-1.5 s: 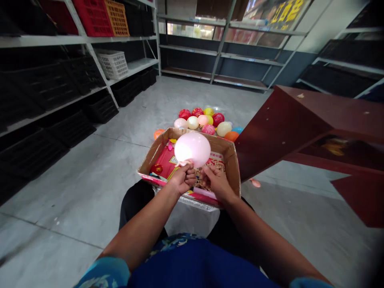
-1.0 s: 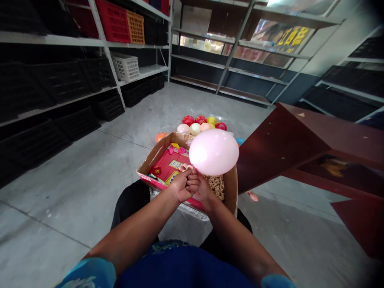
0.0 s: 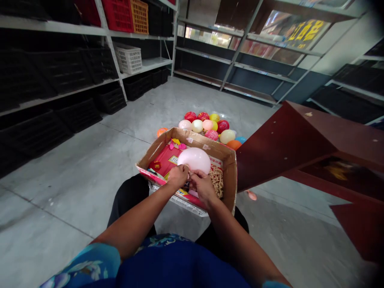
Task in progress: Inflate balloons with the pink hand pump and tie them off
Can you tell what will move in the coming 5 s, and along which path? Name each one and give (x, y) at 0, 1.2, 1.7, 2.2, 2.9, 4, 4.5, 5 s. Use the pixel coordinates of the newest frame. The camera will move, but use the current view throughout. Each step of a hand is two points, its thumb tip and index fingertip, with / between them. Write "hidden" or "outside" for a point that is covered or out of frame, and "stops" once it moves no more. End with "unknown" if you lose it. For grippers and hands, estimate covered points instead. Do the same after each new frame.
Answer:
pale pink balloon: (194, 162) (192, 156) (192, 152) (189, 152) (189, 154) (212, 129) (227, 128) hidden
red balloon with gold print: (156, 166) (156, 166) (156, 166) (156, 166) (156, 166) (156, 166) (161, 162) (165, 159)
left hand: (186, 166)/(187, 173) (192, 168)/(195, 172) (189, 167)/(192, 172) unknown
right hand: (189, 173)/(190, 175) (195, 169)/(196, 171) (194, 169)/(193, 170) (194, 171)/(192, 170) (201, 168)/(201, 170) (230, 144)/(231, 145) (236, 141)/(239, 141) (219, 153)/(220, 149)

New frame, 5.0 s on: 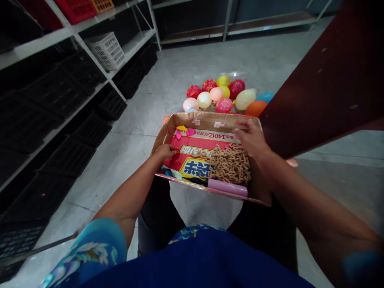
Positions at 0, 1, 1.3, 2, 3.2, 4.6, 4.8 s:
red balloon with gold print: (172, 155) (211, 157) (197, 164) (172, 158) (164, 158) (146, 142) (156, 142)
pink hand pump: (226, 187) (226, 187) (226, 187) (220, 176) (215, 181) (217, 181) (210, 176)
left hand: (179, 151)/(176, 151) (200, 158)/(209, 170) (198, 153)/(204, 155) (172, 150)/(171, 147) (176, 151)/(172, 149) (162, 135)/(157, 144) (172, 138)/(168, 147)
right hand: (234, 131)/(235, 125) (209, 160)/(206, 152) unknown

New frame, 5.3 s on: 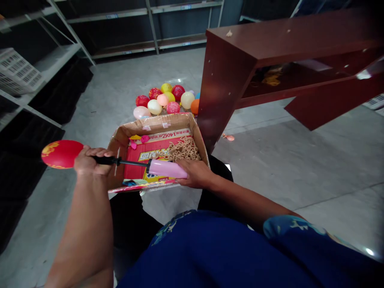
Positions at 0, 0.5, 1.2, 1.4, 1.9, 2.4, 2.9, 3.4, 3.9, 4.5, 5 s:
red balloon with gold print: (62, 154) (66, 160) (71, 167) (89, 164) (55, 171) (85, 164) (57, 172) (60, 170) (61, 172) (50, 174) (74, 170)
pink hand pump: (166, 169) (159, 169) (171, 170) (161, 171) (171, 172) (159, 172) (172, 170) (162, 172) (167, 171) (169, 170) (162, 171)
right hand: (177, 181)/(175, 164) (170, 179)/(170, 165) (180, 178)/(177, 165) (171, 178)/(168, 167) (179, 180)/(174, 168) (168, 179)/(165, 167) (179, 177)/(176, 166) (171, 179)/(167, 165) (175, 177)/(172, 165) (179, 175)/(173, 163) (172, 177)/(167, 165)

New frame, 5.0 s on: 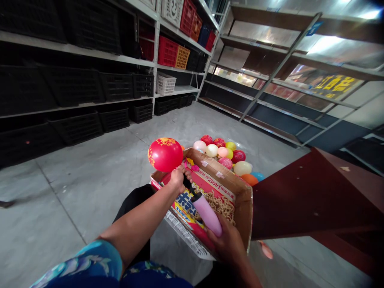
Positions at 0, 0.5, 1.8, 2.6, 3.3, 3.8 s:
red balloon with gold print: (166, 154) (151, 144) (166, 155) (157, 152) (152, 146) (164, 155)
pink hand pump: (206, 213) (219, 224) (207, 214) (211, 220) (216, 222) (205, 214)
left hand: (185, 165)/(182, 172) (176, 155)/(172, 161) (187, 166)/(184, 174) (179, 162)/(177, 168) (177, 156)/(174, 162) (185, 167)/(182, 174)
right hand: (209, 227)/(210, 212) (223, 238)/(222, 221) (210, 228)/(210, 211) (215, 234)/(215, 218) (219, 236)/(218, 221) (207, 228)/(207, 211)

